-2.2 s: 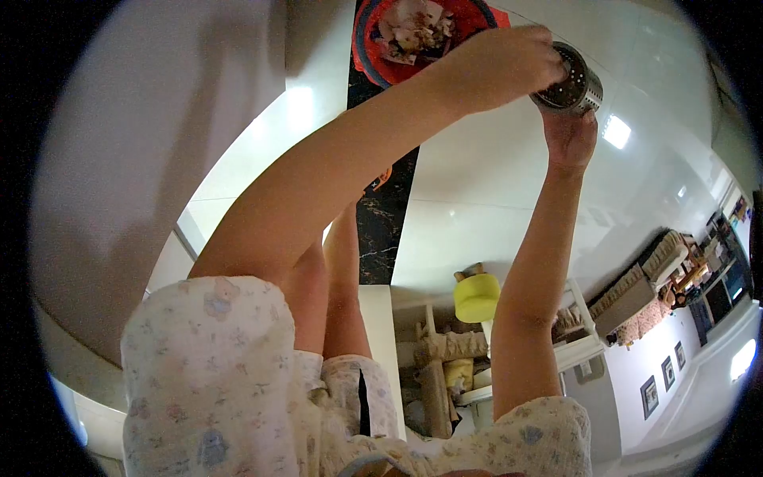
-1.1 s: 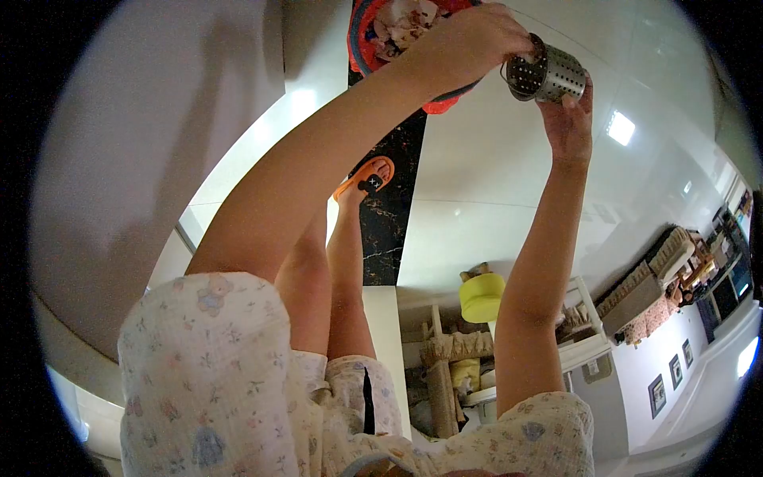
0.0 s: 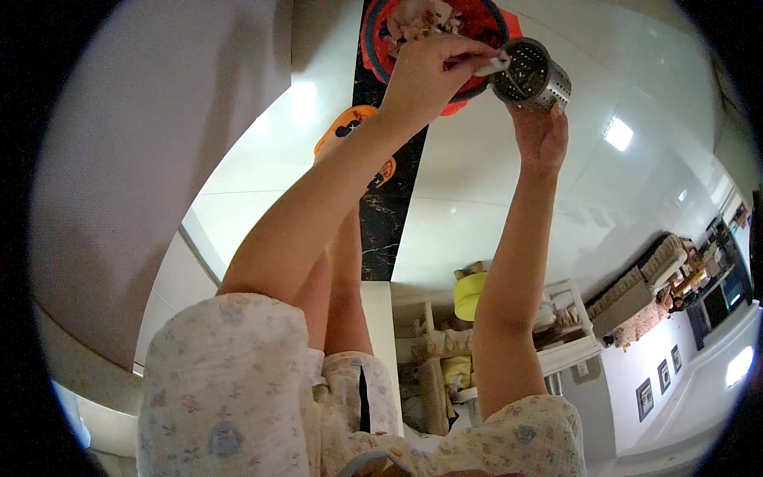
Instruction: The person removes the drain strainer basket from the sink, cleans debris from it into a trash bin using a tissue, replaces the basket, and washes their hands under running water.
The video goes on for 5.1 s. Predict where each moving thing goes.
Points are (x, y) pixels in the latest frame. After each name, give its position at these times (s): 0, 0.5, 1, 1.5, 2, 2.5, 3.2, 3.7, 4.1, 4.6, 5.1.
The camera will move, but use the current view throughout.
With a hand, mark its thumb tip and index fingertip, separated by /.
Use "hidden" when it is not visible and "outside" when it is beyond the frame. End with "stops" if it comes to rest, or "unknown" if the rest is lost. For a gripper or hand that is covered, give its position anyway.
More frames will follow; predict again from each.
perforated metal drain strainer basket: (531, 75) (542, 81) (554, 81) (565, 75) (552, 74) (568, 72) (566, 76) (568, 76) (554, 65) (546, 72) (557, 80)
crumpled white tissue: (492, 64) (505, 67) (516, 70) (514, 65) (511, 59) (508, 52) (496, 58) (488, 62) (494, 38) (513, 53) (519, 63)
left hand: (483, 65)/(490, 54) (507, 83)/(510, 76) (495, 67)/(513, 68) (528, 80)/(535, 77) (474, 76)/(487, 80) (502, 53)/(511, 50) (521, 83)/(532, 83) (478, 62)/(488, 52) (484, 37)/(487, 31) (499, 61)/(510, 50) (521, 86)/(527, 83)
right hand: (553, 102)/(548, 70) (552, 109)/(541, 71) (579, 111)/(566, 72) (574, 106)/(561, 67) (575, 107)/(569, 65) (601, 104)/(586, 62) (584, 105)/(580, 61) (601, 106)/(589, 63) (595, 92)/(574, 56) (585, 95)/(565, 61) (578, 103)/(567, 67)

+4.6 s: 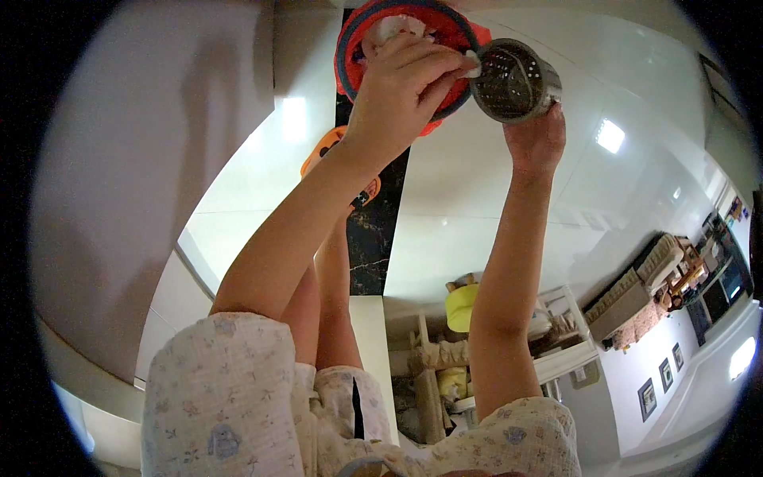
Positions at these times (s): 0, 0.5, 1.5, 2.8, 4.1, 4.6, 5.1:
perforated metal drain strainer basket: (515, 81) (527, 89) (487, 61) (514, 60) (519, 56) (509, 61) (502, 47)
crumpled white tissue: (472, 64) (481, 75) (495, 92) (458, 83) (458, 81) (434, 70) hidden
left hand: (457, 76)/(468, 61) (487, 99)/(494, 95) (463, 116)/(486, 100) (470, 86)/(473, 71) (468, 77)/(457, 67) (443, 64)/(433, 46) (484, 105)/(504, 93)
right hand: (558, 103)/(537, 66) (550, 113)/(539, 73) (524, 69)/(505, 55) (536, 78)/(526, 65) (532, 73)/(543, 70) (533, 71)/(515, 59) (525, 62)/(499, 46)

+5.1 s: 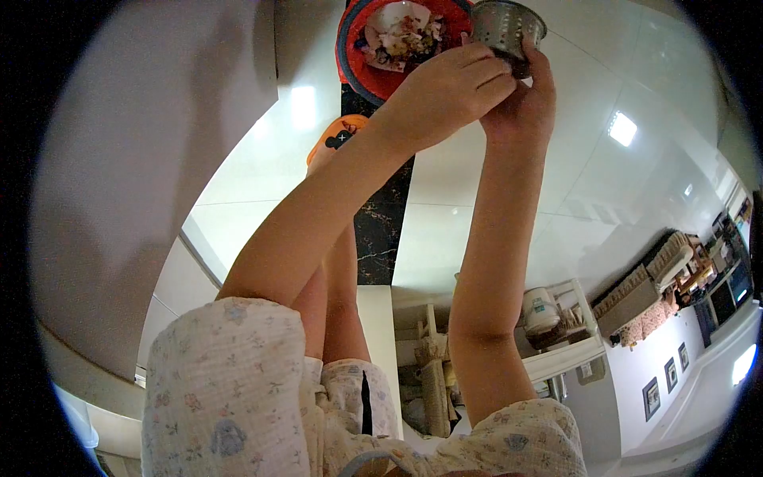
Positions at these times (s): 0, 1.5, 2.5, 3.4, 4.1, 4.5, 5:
perforated metal drain strainer basket: (508, 32) (485, 53) (461, 60) (486, 57) (492, 77) (505, 79) (522, 77)
crumpled white tissue: hidden (422, 65) hidden (391, 72) (417, 63) stops
left hand: (489, 93)/(510, 81) (417, 71)/(426, 54) (414, 113)/(426, 103) (397, 75)/(391, 63) (419, 76)/(413, 63) (425, 51)/(424, 34) (453, 61)/(451, 48)
right hand: (532, 48)/(504, 32) (519, 62)/(474, 49) (493, 63)/(460, 49) (523, 89)/(473, 49) (523, 101)/(468, 46) (530, 101)/(476, 51) (540, 109)/(497, 55)

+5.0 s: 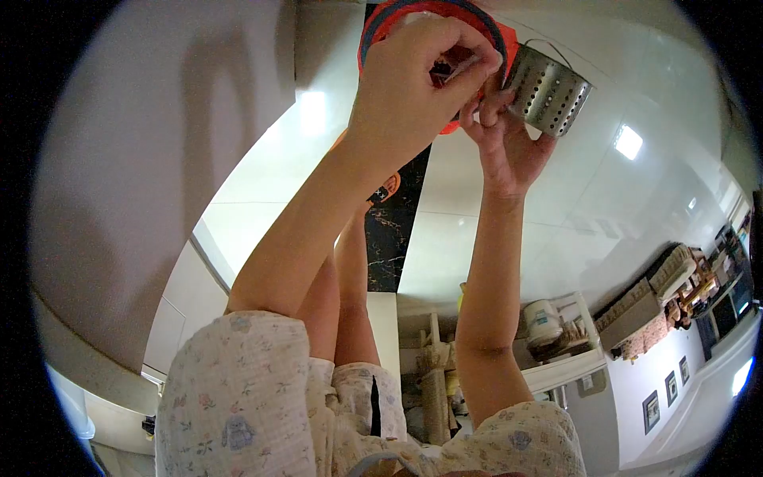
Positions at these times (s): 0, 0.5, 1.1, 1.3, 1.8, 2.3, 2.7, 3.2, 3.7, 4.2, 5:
perforated metal drain strainer basket: (548, 91) (557, 79) (561, 72) (554, 75) (551, 75) (557, 76) (546, 104) (513, 144) (541, 215) (442, 469) (267, 463)
crumpled white tissue: (451, 67) (511, 96) (513, 81) hidden hidden hidden (430, 67) hidden hidden hidden hidden
left hand: (491, 71)/(490, 58) (532, 95)/(539, 83) (507, 88)/(521, 72) (512, 93)/(545, 78) (506, 102)/(533, 86) (474, 95)/(493, 78) (438, 66)/(433, 55) (468, 87)/(478, 73) (591, 235)/(605, 210) outside (267, 465)/(276, 470)
right hand: (564, 123)/(526, 67) (581, 117)/(545, 73) (597, 103)/(570, 62) (587, 103)/(564, 67) (590, 108)/(566, 69) (592, 108)/(564, 65) (571, 142)/(556, 89) (541, 159)/(524, 114) (547, 218)/(533, 160) (431, 475)/(455, 460) (259, 462)/(270, 455)

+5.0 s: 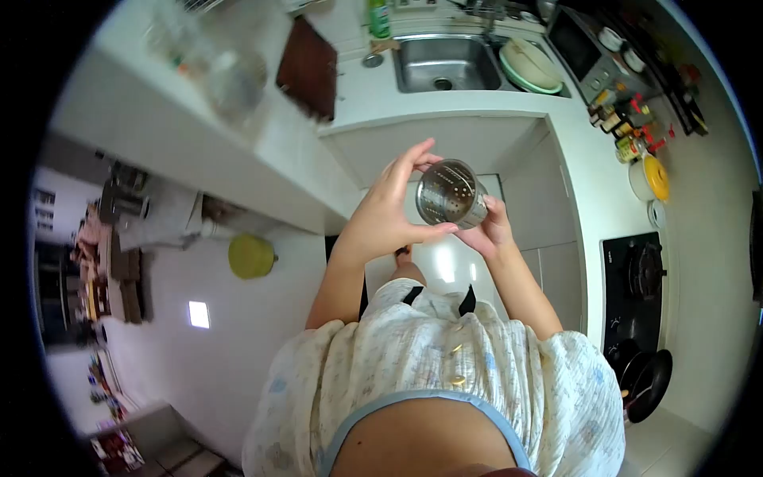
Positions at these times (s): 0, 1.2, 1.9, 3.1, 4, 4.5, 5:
perforated metal drain strainer basket: (451, 194) (447, 69) (441, 84) stops
left hand: (441, 232)/(425, 143) (452, 72)/(444, 58) (452, 69)/(446, 72) (444, 40)/(445, 42) (432, 46)/(438, 46) (460, 42)/(465, 44) (441, 46)/(446, 49)
right hand: (485, 199)/(447, 164) (480, 34)/(495, 29) (481, 34)/(489, 29) (458, 43)/(452, 43) (456, 35)/(450, 33) (488, 53)/(485, 55) (462, 41)/(456, 41)

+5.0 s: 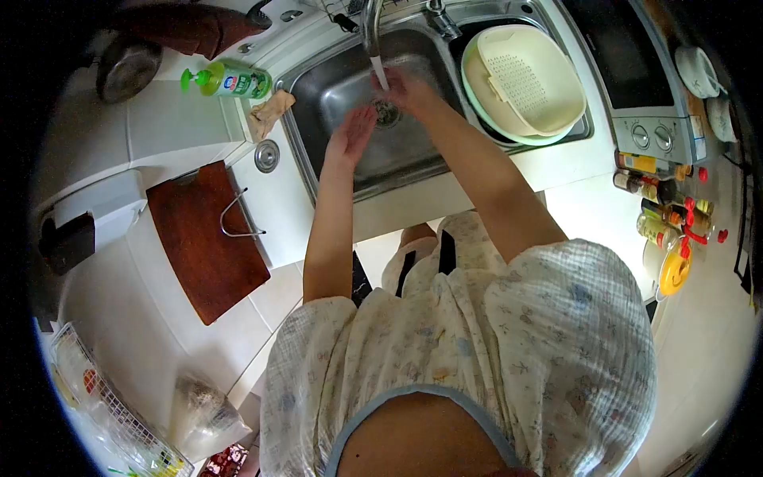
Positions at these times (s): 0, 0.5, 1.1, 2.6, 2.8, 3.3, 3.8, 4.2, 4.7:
left hand: (350, 113)/(362, 106) (334, 132)/(341, 124) (376, 97)/(380, 99) (188, 75)/(198, 68) (181, 80)/(198, 71) (272, 159)/(262, 129) (343, 163)/(347, 127) (390, 156)/(398, 125) (406, 109)/(409, 103)
right hand: (390, 68)/(378, 70) (366, 62)/(358, 61) (405, 132)/(417, 125) (232, 63)/(225, 72) (246, 70)/(237, 79) (281, 114)/(249, 137) (351, 120)/(312, 118) (393, 131)/(357, 124) (418, 120)/(396, 108)

